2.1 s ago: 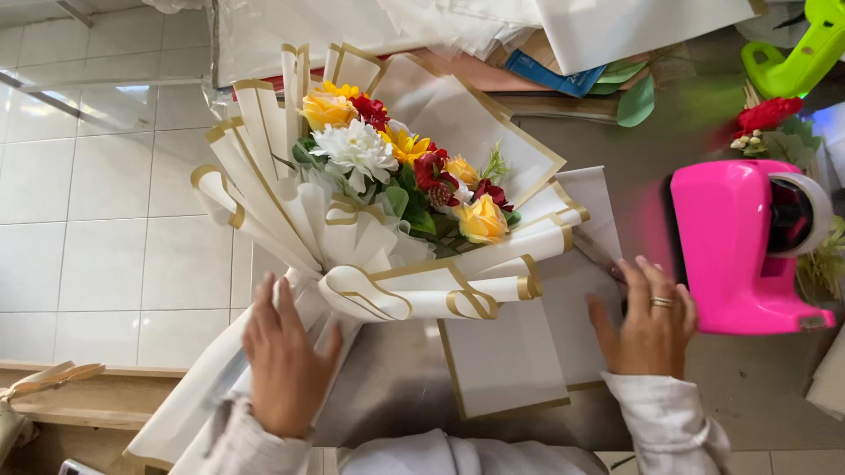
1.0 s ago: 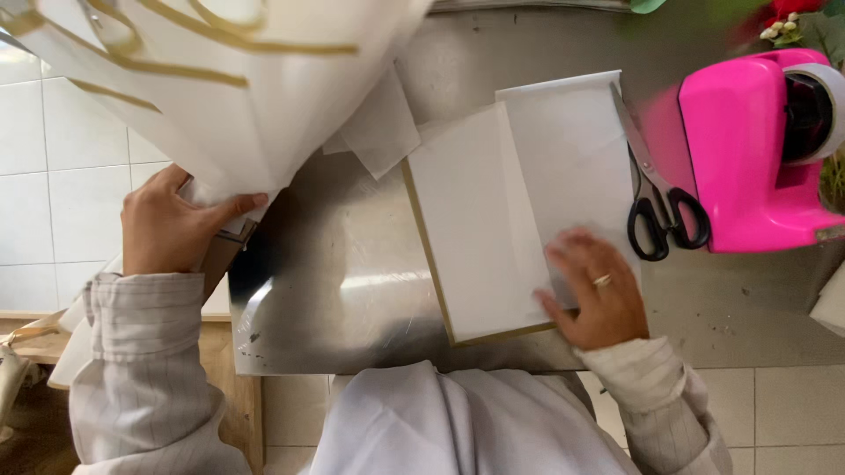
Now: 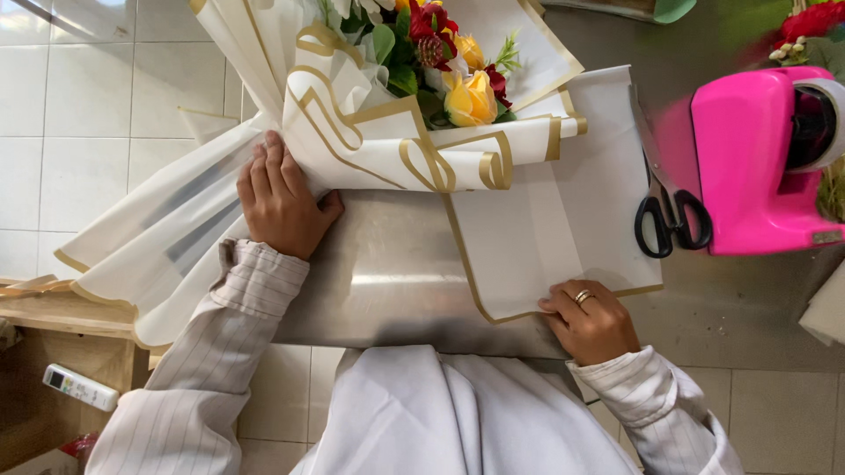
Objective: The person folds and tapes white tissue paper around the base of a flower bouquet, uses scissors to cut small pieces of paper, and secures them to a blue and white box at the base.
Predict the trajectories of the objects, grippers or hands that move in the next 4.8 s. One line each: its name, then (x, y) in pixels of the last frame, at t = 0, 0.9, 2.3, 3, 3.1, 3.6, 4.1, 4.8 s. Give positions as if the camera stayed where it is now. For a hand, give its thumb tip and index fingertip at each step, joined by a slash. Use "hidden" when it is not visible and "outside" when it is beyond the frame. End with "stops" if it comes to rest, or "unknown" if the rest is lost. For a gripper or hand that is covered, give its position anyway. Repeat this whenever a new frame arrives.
flower bouquet wrapped in white and gold paper: (337, 112) hidden (330, 44) (340, 54) (340, 52) (343, 61) (324, 56) (324, 56)
white paper sheet with gold edge: (512, 231) (530, 227) (530, 227) (530, 227) (530, 227) (533, 225) (564, 156) (473, 191)
right hand: (537, 301)/(550, 306) (567, 169)/(590, 132) (545, 149)/(551, 121) (539, 152)/(534, 108) (538, 151)/(534, 111) (552, 142)/(555, 126) (648, 150)/(723, 41) (518, 181)/(556, 113)

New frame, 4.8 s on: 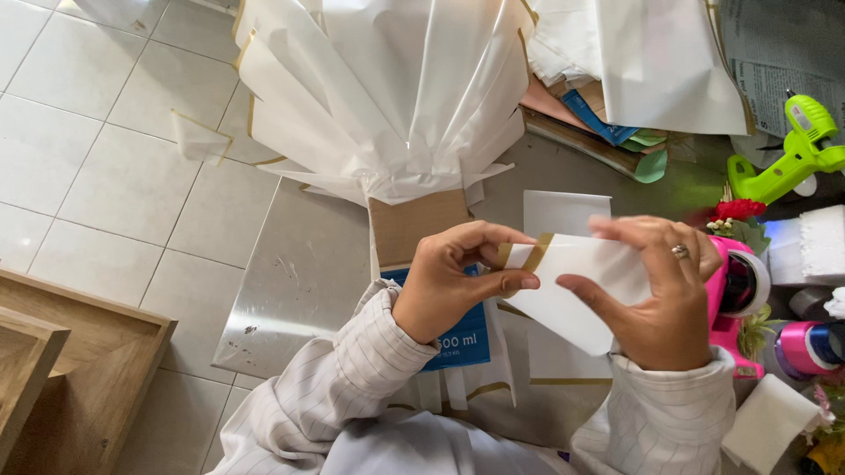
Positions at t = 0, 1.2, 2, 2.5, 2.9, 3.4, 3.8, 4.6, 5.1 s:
flower bouquet wrapped in white and gold paper: (403, 132) (403, 132) (401, 126) (410, 55) (391, 35) (390, 56) (387, 58) (445, 104) (456, 136)
white paper sheet with gold edge: (581, 284) (520, 302) (431, 287) (475, 247) (520, 241) (515, 268) (509, 268) (494, 230) (498, 326)
left hand: (533, 285)/(528, 248) (483, 309)/(477, 310) (405, 195)/(410, 221) (456, 201)/(430, 163) (424, 233)/(431, 187) (437, 261)/(436, 204) (426, 261)/(427, 205) (473, 214)/(469, 179) (429, 239)/(436, 218)
right hand: (566, 279)/(605, 237) (606, 288)/(620, 268) (464, 206)/(483, 213) (464, 251)/(495, 179) (432, 294)/(458, 226) (431, 298)/(539, 206) (431, 289)/(562, 188) (428, 253)/(518, 178) (749, 369)/(762, 362)

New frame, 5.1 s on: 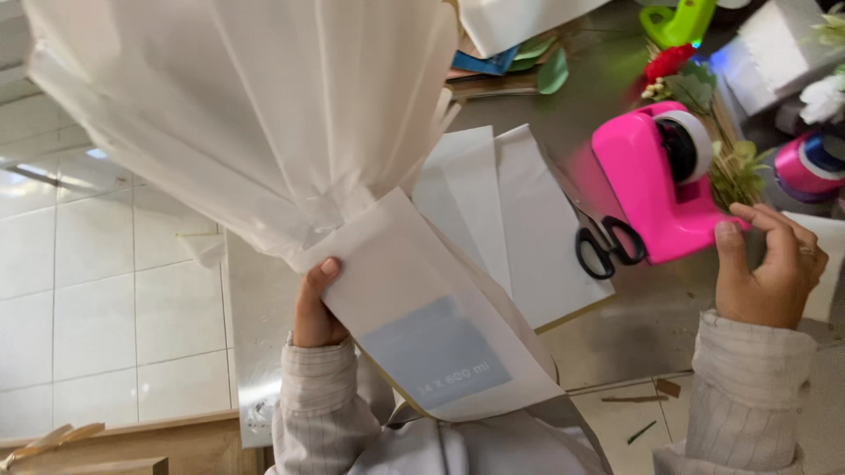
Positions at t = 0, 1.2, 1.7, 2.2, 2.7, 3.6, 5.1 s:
flower bouquet wrapped in white and gold paper: (310, 165) (390, 122) (419, 128) (397, 153) (385, 153) (289, 122) (336, 168)
white paper sheet with gold edge: (429, 310) (503, 307) (557, 321) (559, 318) (550, 304) (479, 287) (507, 315)
left hand: (334, 264)/(347, 237) (410, 245)/(415, 219) (460, 275)/(445, 226) (461, 297)/(441, 245) (455, 302)/(430, 252) (374, 272)/(349, 243) (429, 238)/(394, 206)
right hand: (715, 228)/(729, 214) (733, 246)/(724, 259) (624, 232)/(652, 224) (597, 196)/(597, 192) (553, 200)/(576, 185) outside (481, 280)/(448, 230)

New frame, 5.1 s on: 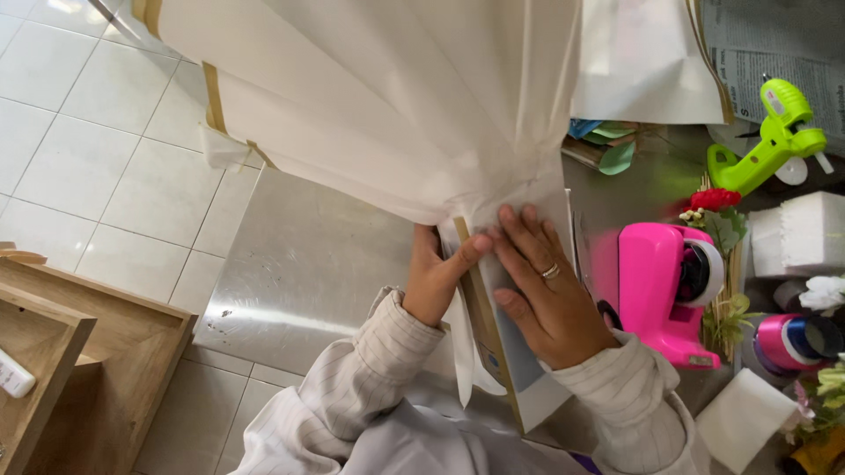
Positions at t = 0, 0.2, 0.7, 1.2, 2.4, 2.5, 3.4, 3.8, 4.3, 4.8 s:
flower bouquet wrapped in white and gold paper: (442, 139) (452, 149) (474, 164) (478, 176) (487, 194) (490, 196) (499, 166) (433, 162) (289, 115) (373, 153)
white paper sheet with gold edge: (515, 330) (516, 316) (519, 327) (531, 330) (541, 356) (549, 358) hidden hidden hidden hidden
white paper sheet with gold edge: (775, 269) (775, 269) (775, 269) (775, 269) (775, 269) (775, 269) (775, 269) (775, 269) (775, 269) (561, 203)
left hand: (482, 235)/(457, 194) (462, 232)/(447, 200) (476, 239)/(464, 218) (495, 245)/(482, 221) (525, 276)/(488, 233) (529, 278)/(491, 235) (516, 261)/(514, 214) (404, 193)/(392, 179) (304, 136)/(313, 139) (367, 172)/(347, 182)
right hand: (507, 291)/(502, 236) (676, 301)/(670, 280) (698, 340)/(702, 347) (682, 385)/(681, 395) (499, 254)/(523, 195) (498, 255)/(529, 192) (521, 214)/(534, 176) (462, 218)/(454, 176) (491, 326)/(491, 294) (523, 281)/(516, 276)

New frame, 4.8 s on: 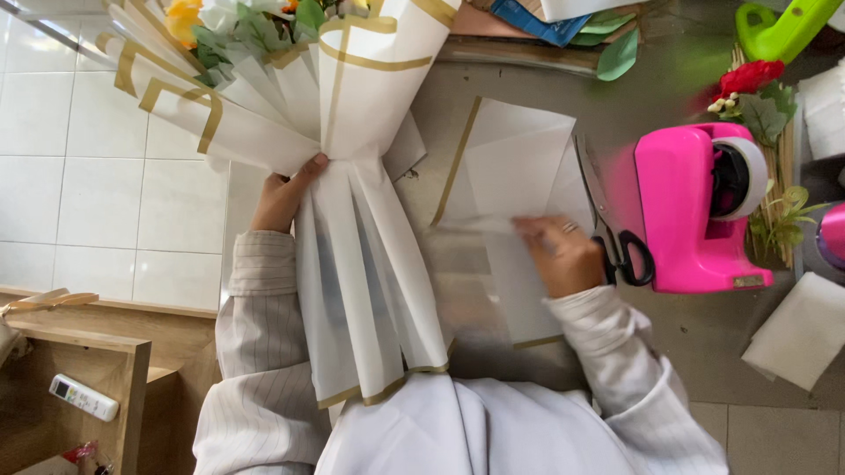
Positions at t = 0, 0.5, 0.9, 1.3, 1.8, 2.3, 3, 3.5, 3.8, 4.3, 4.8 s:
flower bouquet wrapped in white and gold paper: (330, 132) (306, 144) stops
white paper sheet with gold edge: (502, 172) (665, 150) (485, 267) (511, 223) (570, 270) (567, 246) (547, 231) (540, 240) (532, 247) (538, 258) (554, 278)
left hand: (329, 155)/(317, 168) (337, 201)/(335, 208) (467, 226)/(472, 231) (475, 217)/(470, 224) (477, 303)/(482, 258) (530, 275)/(505, 208) (546, 280)/(529, 240) (523, 265)/(504, 218) (527, 265)/(516, 246) (529, 270)/(520, 261) (544, 290)/(538, 282)
right hand: (527, 232)/(518, 228) (681, 213)/(707, 189) (527, 369)/(515, 353) (565, 261)/(559, 247) (643, 252)/(648, 244) (579, 263)/(612, 239) (552, 268)/(548, 245) (534, 264)/(540, 256) (542, 260)/(587, 216) (545, 260)/(557, 245) (585, 236)/(600, 147)

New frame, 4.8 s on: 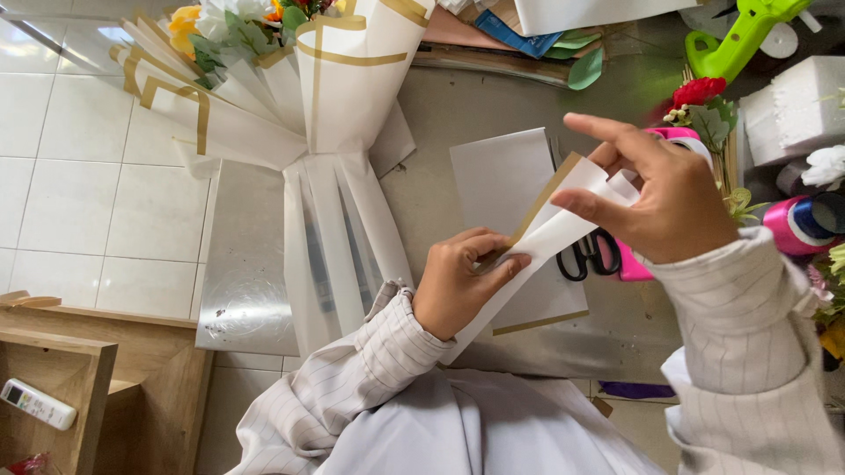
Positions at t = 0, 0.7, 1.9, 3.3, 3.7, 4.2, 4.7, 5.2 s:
white paper sheet with gold edge: (535, 244) (540, 250) (557, 231) (451, 174) (444, 171) (415, 193) (453, 212) (481, 191)
pink tape dispenser: (654, 198) (654, 198) (654, 198) (654, 198) (648, 212) (627, 212) stops
left hand: (526, 257)/(521, 253) (530, 266)/(529, 249) (587, 298)/(580, 311) (548, 248)/(536, 243) (555, 242)/(542, 230) (563, 249)/(558, 246) (584, 247)/(578, 244) (568, 238)/(558, 238)
right hand: (562, 198)/(574, 125) (552, 138)/(604, 167) (570, 349)/(611, 332) (637, 266)/(754, 244) (622, 268)/(719, 243) (577, 261)/(571, 263) (583, 258)/(589, 249) (589, 256)/(619, 235)

